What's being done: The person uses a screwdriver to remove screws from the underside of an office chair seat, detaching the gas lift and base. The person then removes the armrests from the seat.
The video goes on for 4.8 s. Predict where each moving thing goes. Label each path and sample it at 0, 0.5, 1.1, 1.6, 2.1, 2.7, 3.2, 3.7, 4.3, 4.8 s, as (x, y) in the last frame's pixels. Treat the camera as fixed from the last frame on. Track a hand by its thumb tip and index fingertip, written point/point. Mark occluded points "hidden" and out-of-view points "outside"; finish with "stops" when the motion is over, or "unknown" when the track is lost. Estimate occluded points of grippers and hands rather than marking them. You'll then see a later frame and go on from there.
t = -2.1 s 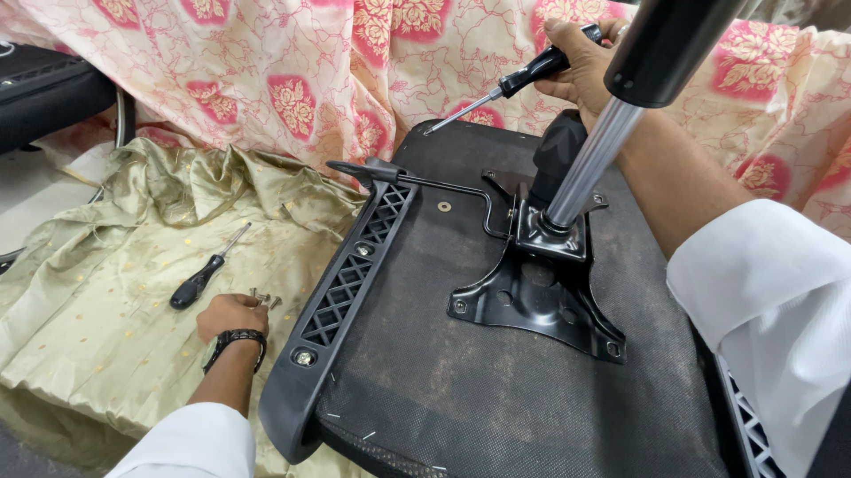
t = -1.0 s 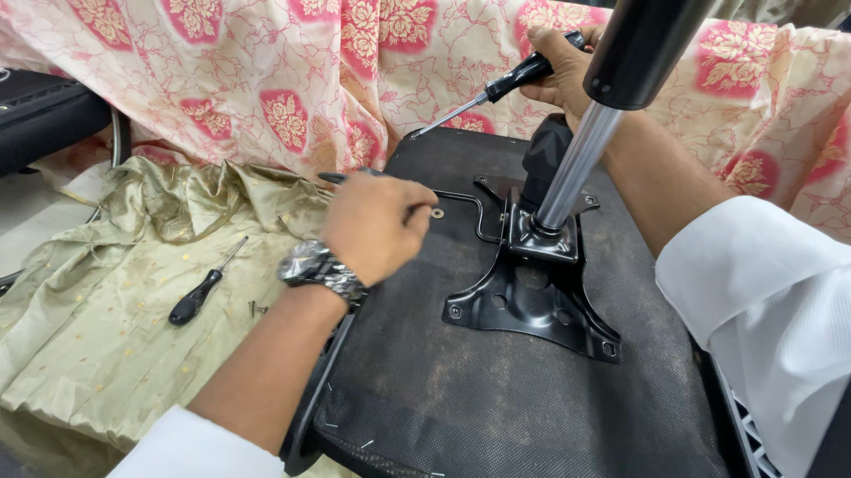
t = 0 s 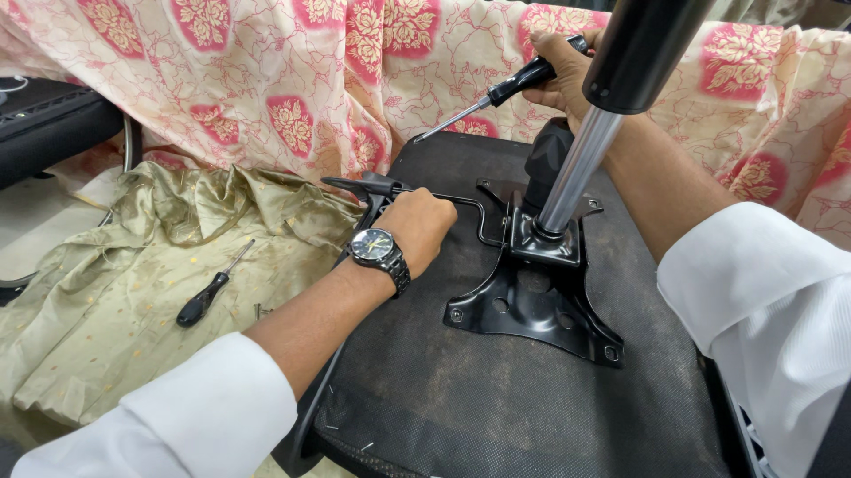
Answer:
large black-handled screwdriver: (503, 92) (500, 95) (491, 115) (491, 114) (506, 104) (717, 91) (681, 196) (670, 282) (662, 290) (660, 286)
small metal washer: (342, 208) (288, 204) hidden hidden hidden hidden hidden (318, 319) stops
left hand: (432, 224)/(442, 226) (283, 211)/(277, 202) (283, 308)/(283, 305) (253, 273)/(254, 270) (304, 125)/(302, 125) (355, 176)/(352, 179) (433, 204)/(438, 202) (540, 171)/(495, 130) (650, 132)/(613, 174) (635, 152)/(608, 184)
right hand: (541, 32)/(567, 39) (536, 39)/(557, 42) (511, 53)/(533, 54) (508, 56)/(533, 52) (531, 47)/(558, 45) (828, 6)/outside (699, 135)/(721, 156) (619, 202)/(646, 224) (597, 237)/(615, 244) (598, 234)/(619, 243)

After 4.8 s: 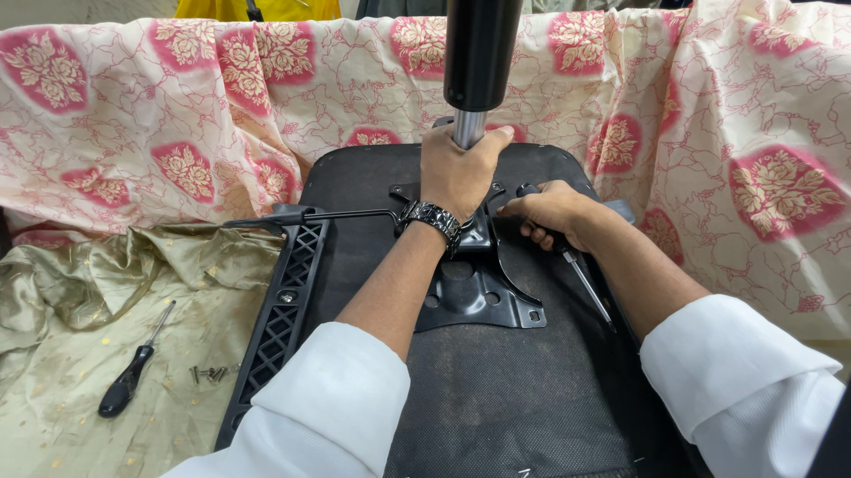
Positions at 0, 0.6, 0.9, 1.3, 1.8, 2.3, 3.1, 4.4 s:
left hand: (505, 131)/(489, 166) (507, 125)/(498, 161) (514, 124)/(498, 136) (542, 48)/(470, 10) (491, 148)/(450, 53) (192, 295)/(183, 284) (245, 358)/(235, 343) (263, 321)/(263, 322)

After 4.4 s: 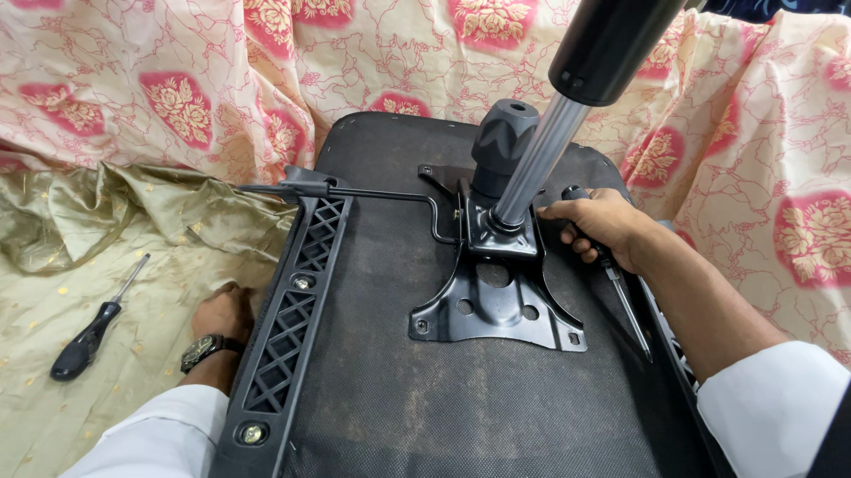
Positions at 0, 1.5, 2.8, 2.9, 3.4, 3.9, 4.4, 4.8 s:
small black-handled screwdriver: (98, 324) (98, 324) (242, 315) stops
chair base with gas lift and mounting plate: (566, 116) (566, 116) (566, 116) (566, 116) (566, 116) (566, 116) (570, 116) (573, 94)
left hand: (247, 294)/(246, 294) (244, 304)/(240, 293) (242, 338)/(224, 335) (240, 344)/(220, 336) (191, 289)/(171, 284) (355, 153)/(336, 135) (621, 141)/(570, 132) (647, 75)/(594, 120)

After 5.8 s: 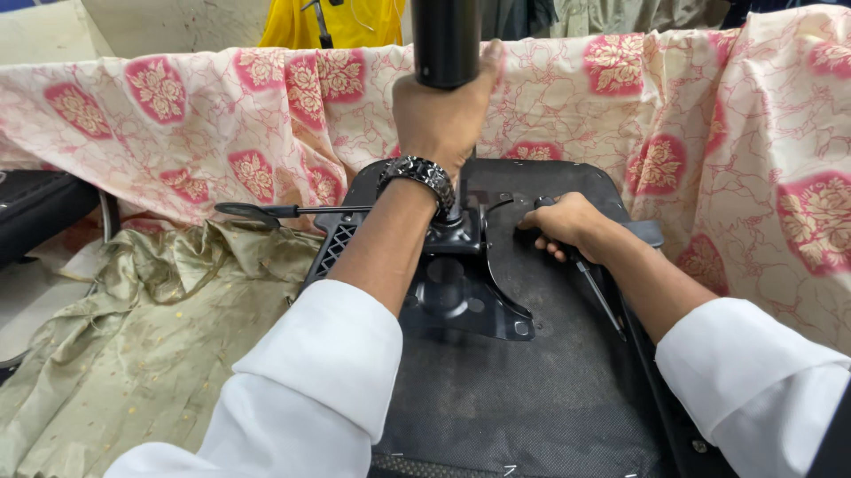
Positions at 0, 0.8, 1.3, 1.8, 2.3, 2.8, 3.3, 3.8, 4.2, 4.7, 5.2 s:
large black-handled screwdriver: (577, 259) (574, 254) (594, 245) (599, 251) (623, 255) (618, 257) (619, 258) (620, 271) (626, 276) (596, 267) (564, 264)
chair base with gas lift and mounting plate: (447, 86) (73, 103) (61, 231) (91, 232) (113, 239) (151, 244) (121, 249) stops
left hand: (500, 53)/(489, 92) (159, 69)/(122, 100) (135, 199)/(107, 220) (156, 207)/(132, 217) (168, 232)/(166, 229) (205, 235)/(202, 232) (231, 273)/(219, 302) (287, 232)/(276, 266) (364, 227)/(347, 241) (444, 231)/(429, 231) (470, 261)/(449, 224)
right hand: (522, 224)/(534, 233) (524, 222)/(539, 234) (537, 204)/(561, 221) (539, 208)/(569, 225) (555, 210)/(589, 225) (555, 214)/(587, 230) (557, 213)/(581, 222) (556, 225)/(591, 250) (554, 228)/(594, 252) (521, 227)/(556, 235) (492, 227)/(522, 240)

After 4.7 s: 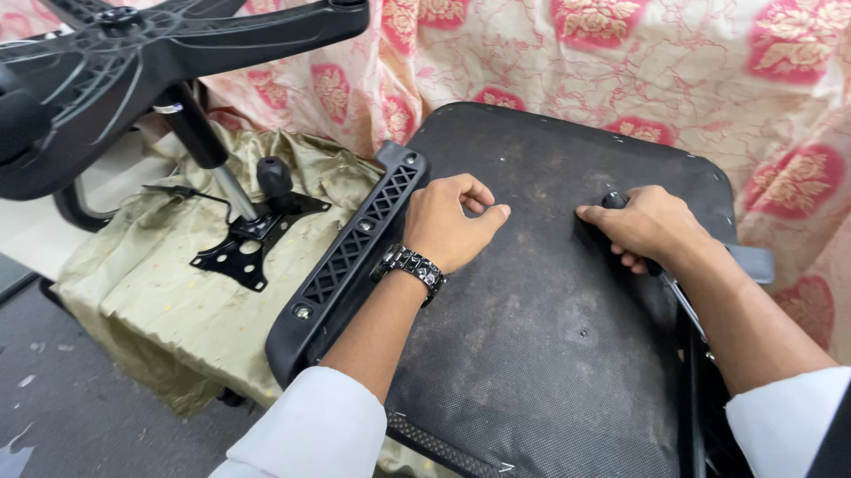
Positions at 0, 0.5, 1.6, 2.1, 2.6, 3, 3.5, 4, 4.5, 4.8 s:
large black-handled screwdriver: (658, 270) (623, 261) (612, 264) (600, 271) (589, 273) stops
left hand: (501, 210)/(483, 207) (523, 246)/(502, 200) (519, 227)/(506, 181) (519, 221)/(502, 178) (521, 219)/(504, 175) (451, 215)/(437, 179) (382, 242)/(365, 173) (377, 229)/(362, 178) (375, 224)/(329, 172) (374, 222)/(333, 188)
right hand: (582, 213)/(617, 226) (549, 208)/(579, 226) (539, 232)/(567, 229) (554, 228)/(573, 203) (552, 232)/(582, 202) (549, 235)/(578, 203) stops

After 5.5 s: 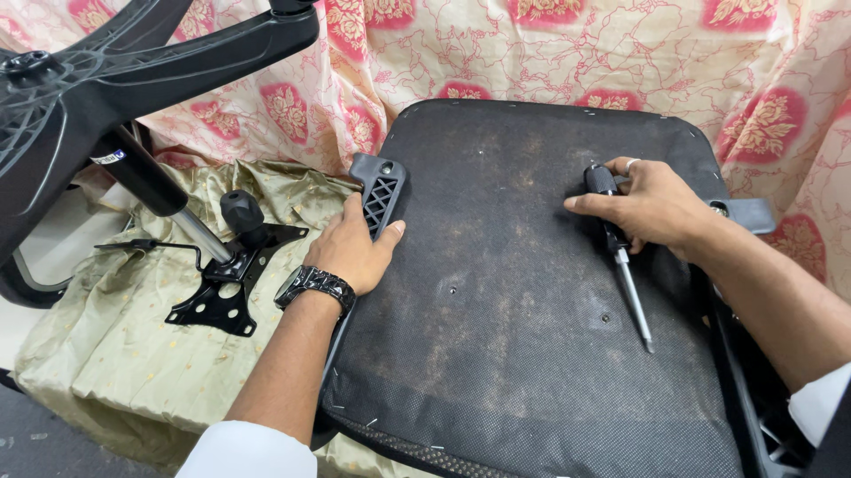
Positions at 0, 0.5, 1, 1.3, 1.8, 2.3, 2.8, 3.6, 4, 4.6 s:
large black-handled screwdriver: (617, 246) (467, 170) (458, 168) (457, 162) (489, 138) (428, 100) (403, 95) (367, 71) (373, 76) (363, 80)
right hand: (571, 207)/(600, 186) (474, 138)/(483, 142) (469, 137)/(480, 137) (471, 131)/(487, 129) (510, 109)/(578, 105) (426, 74)/(494, 17) (390, 76)/(437, 3) (339, 70)/outside (340, 26)/(380, 9) (344, 23)/outside

